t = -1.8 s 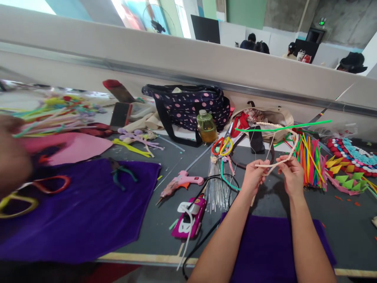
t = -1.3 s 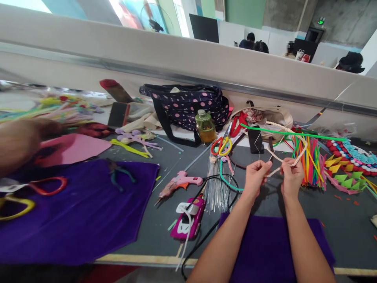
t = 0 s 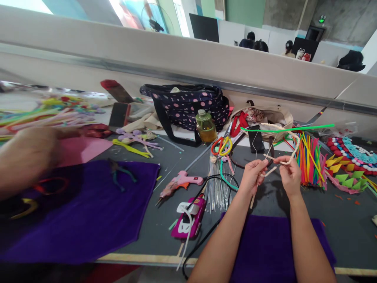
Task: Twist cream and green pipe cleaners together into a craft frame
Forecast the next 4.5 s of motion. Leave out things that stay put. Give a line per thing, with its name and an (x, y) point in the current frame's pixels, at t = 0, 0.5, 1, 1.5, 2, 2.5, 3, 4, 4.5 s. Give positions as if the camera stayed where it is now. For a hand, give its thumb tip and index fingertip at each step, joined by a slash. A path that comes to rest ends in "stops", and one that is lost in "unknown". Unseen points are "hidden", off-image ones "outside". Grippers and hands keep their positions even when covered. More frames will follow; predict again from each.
left hand: (268, 160)/(264, 170) (266, 160)/(262, 170) (267, 161)/(263, 170) (268, 162)/(263, 171) (265, 160)/(261, 170) (261, 158)/(258, 167) (263, 160)/(260, 168) (272, 166)/(269, 165) (270, 168)/(268, 167)
right hand: (281, 166)/(278, 161) (281, 164)/(279, 164) (280, 165)/(277, 164) (282, 165)/(277, 164) (285, 166)/(281, 165) (283, 165)/(282, 167) (284, 165)/(284, 166) (285, 159)/(284, 162) (285, 160)/(284, 159)

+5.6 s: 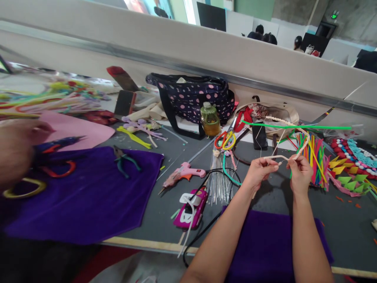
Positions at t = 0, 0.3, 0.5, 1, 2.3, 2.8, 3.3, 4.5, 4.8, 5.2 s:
left hand: (281, 167)/(277, 166) (278, 165)/(275, 165) (278, 166)/(276, 165) (279, 170)/(279, 168) (273, 166)/(270, 164) (273, 165)/(273, 164) (274, 167)/(270, 164) (276, 168)/(273, 167) (276, 166)/(273, 165) (274, 163)/(272, 162)

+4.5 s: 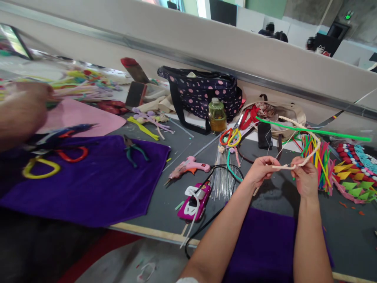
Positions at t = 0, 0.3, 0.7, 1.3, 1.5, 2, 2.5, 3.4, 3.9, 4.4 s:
cream and green pipe cleaner wire frame: (296, 145) (296, 145) (296, 145) (297, 145) (296, 144) (296, 145) (298, 145) (294, 148) (292, 148) (284, 144)
left hand: (281, 168)/(278, 166) (282, 166)/(279, 165) (279, 163)/(277, 162) (282, 168)/(281, 166) (282, 169)/(279, 166) (282, 165)/(280, 164) (284, 168)/(287, 160) (279, 167)/(279, 161) (275, 166)/(274, 161) (273, 161)/(271, 158)
right hand: (293, 166)/(296, 165) (294, 162)/(297, 163) (293, 161)/(296, 164) (295, 164)/(297, 162) (295, 162)/(297, 161) (296, 160)/(299, 163) (297, 162)/(298, 161) (289, 166)/(288, 164) (287, 166)/(287, 165) (287, 161)/(285, 163)

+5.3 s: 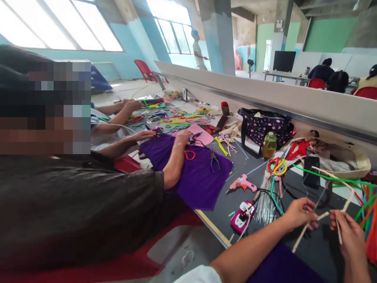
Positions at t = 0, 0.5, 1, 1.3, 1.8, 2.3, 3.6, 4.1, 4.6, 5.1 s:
cream and green pipe cleaner wire frame: (333, 197) (321, 198) (324, 207) (324, 209) (322, 208) (326, 211) (319, 196) (313, 191) stops
left hand: (321, 220)/(316, 209) (317, 223)/(309, 213) (318, 236)/(309, 221) (317, 238)/(308, 222) (315, 236)/(307, 221) (317, 239)/(310, 225) (319, 216)/(321, 218) (320, 213)/(319, 213) (323, 217)/(320, 217) (323, 215)/(319, 214)
right hand: (334, 212)/(333, 212) (334, 207)/(325, 206) (339, 206)/(330, 206) (336, 206)/(332, 204) (331, 207)/(328, 206) (346, 204)/(338, 209) (327, 211)/(325, 214) (323, 213)/(321, 211) (322, 214)/(322, 213) (323, 209)/(322, 211)

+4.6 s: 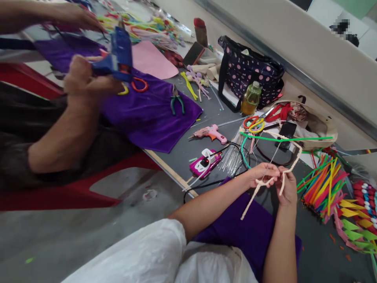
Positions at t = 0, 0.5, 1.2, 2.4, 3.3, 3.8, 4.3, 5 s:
cream and green pipe cleaner wire frame: (281, 153) (280, 153) (278, 153) (284, 160) (285, 158) (292, 161) (290, 160) (288, 157)
left hand: (281, 175)/(277, 175) (282, 173)/(278, 173) (277, 161)/(275, 164) (277, 174)/(276, 181) (280, 183)/(276, 183) (281, 182)/(278, 183) (281, 181)/(279, 184) (279, 178)/(278, 181)
right hand: (280, 173)/(281, 172) (282, 169)/(281, 171) (280, 168)/(279, 172) (284, 172)/(280, 171) (284, 175)/(282, 176) (285, 182)/(285, 180) (284, 178)/(284, 177) (285, 179)/(283, 177)

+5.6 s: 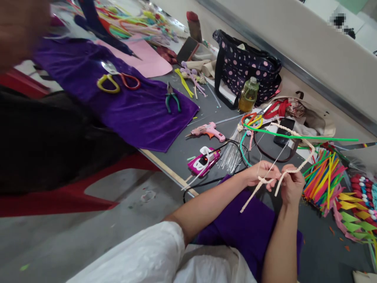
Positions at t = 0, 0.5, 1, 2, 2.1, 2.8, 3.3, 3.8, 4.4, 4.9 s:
cream and green pipe cleaner wire frame: (287, 153) (289, 153) (286, 156) (293, 170) (297, 167) (297, 158) (299, 156) (297, 154) (300, 155) (301, 156)
left hand: (281, 176)/(278, 180) (283, 176)/(278, 178) (281, 170)/(278, 171) (271, 157)/(283, 171) (274, 165)/(284, 171) (278, 175)/(277, 171) (278, 174)/(275, 170) (280, 174)/(275, 170) (281, 177)/(279, 172) (283, 180)/(280, 174)
right hand: (284, 172)/(285, 174) (286, 169)/(286, 172) (285, 170)/(288, 173) (295, 171)/(296, 174) (295, 171)/(297, 174) (292, 174)/(291, 172) (292, 173)/(290, 173) (293, 171)/(289, 170) (291, 175)/(289, 170) (290, 175)/(292, 175)

